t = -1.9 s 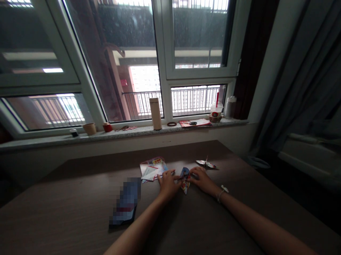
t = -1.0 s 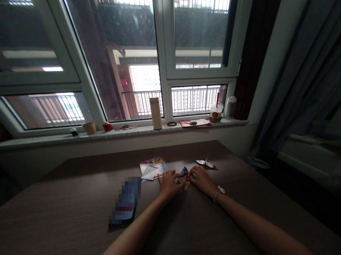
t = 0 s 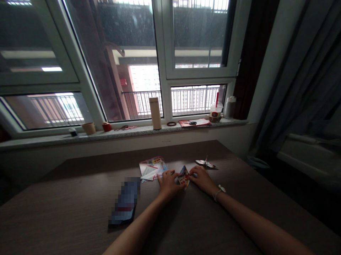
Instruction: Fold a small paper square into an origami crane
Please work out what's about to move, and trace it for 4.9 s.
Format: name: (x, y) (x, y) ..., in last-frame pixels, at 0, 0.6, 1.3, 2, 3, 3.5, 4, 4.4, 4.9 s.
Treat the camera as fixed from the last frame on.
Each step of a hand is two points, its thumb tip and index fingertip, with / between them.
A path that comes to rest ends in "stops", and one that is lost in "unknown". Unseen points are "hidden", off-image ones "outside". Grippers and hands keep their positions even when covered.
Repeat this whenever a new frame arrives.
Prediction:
left hand: (184, 184)/(180, 176) (184, 184)/(180, 176) (184, 184)/(180, 176) (181, 177)/(180, 181) (179, 172)/(181, 172) (180, 172)/(182, 172) (181, 172)/(182, 172) (181, 173)/(182, 172) (183, 176)/(183, 175)

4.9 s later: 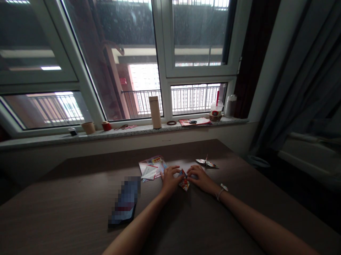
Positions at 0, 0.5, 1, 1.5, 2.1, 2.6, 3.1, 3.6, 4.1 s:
small folded printed paper: (184, 181) (185, 179) (185, 179) (186, 179) (186, 177) (187, 178) (185, 180) (186, 177) (190, 175)
right hand: (187, 179)/(187, 178) (189, 175)/(190, 174) (187, 178)/(188, 177) (186, 176)/(189, 176) (190, 174)/(191, 176) (190, 171)/(189, 174) (187, 176)/(189, 175) (192, 175)/(188, 174) (195, 171)/(193, 170)

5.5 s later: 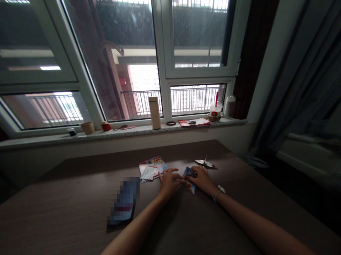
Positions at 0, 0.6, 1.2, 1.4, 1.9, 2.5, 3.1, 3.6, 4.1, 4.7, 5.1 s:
right hand: (187, 176)/(189, 174) (189, 174)/(186, 173) (186, 175)/(187, 177) (185, 176)/(186, 177) (186, 175)/(186, 176) (187, 182)/(186, 174) (186, 187)/(185, 174) (187, 182)/(186, 172) (188, 174)/(186, 173) (189, 167)/(186, 169) (188, 171)/(187, 174)

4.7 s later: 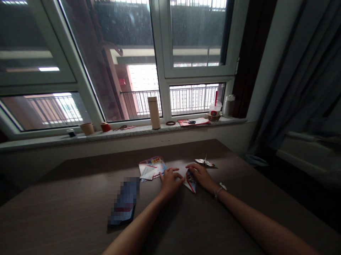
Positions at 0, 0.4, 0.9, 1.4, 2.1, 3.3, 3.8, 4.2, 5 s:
small folded printed paper: (190, 181) (189, 182) (188, 182) (188, 184) (188, 186) (186, 187) (184, 185) (184, 182) (185, 179)
left hand: (183, 179)/(183, 180) (183, 178)/(183, 179) (183, 178)/(184, 179) (183, 177)/(183, 178) (184, 178)/(184, 179) (183, 176)/(182, 176) (180, 174)/(180, 174) (180, 173)/(180, 172) (178, 178)/(178, 177)
right hand: (189, 167)/(186, 169) (188, 171)/(187, 173) (186, 171)/(186, 175) (186, 173)/(187, 177) (186, 174)/(185, 176) (185, 175)/(187, 178) (185, 176)/(186, 178) (186, 175)/(189, 178) (191, 176)/(188, 176)

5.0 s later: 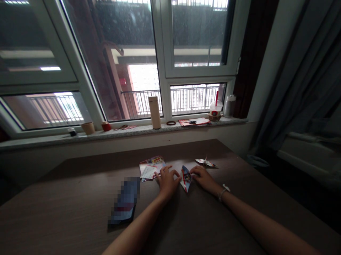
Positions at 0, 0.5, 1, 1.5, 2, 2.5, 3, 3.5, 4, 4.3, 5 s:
left hand: (179, 178)/(178, 177) (180, 180)/(181, 179) (182, 181)/(182, 180) (184, 184)/(183, 178) (187, 182)/(183, 178) (187, 186)/(184, 173) (188, 186)/(187, 179) (188, 186)/(187, 177) stops
right hand: (192, 176)/(188, 175) (189, 176)/(189, 175) (188, 179)/(188, 178) (189, 177)/(187, 176) (190, 177)/(187, 175) (191, 176)/(189, 176) (191, 177)/(189, 174) (191, 177)/(188, 172) (190, 176)/(187, 170) (190, 177)/(187, 169) (191, 177)/(189, 168)

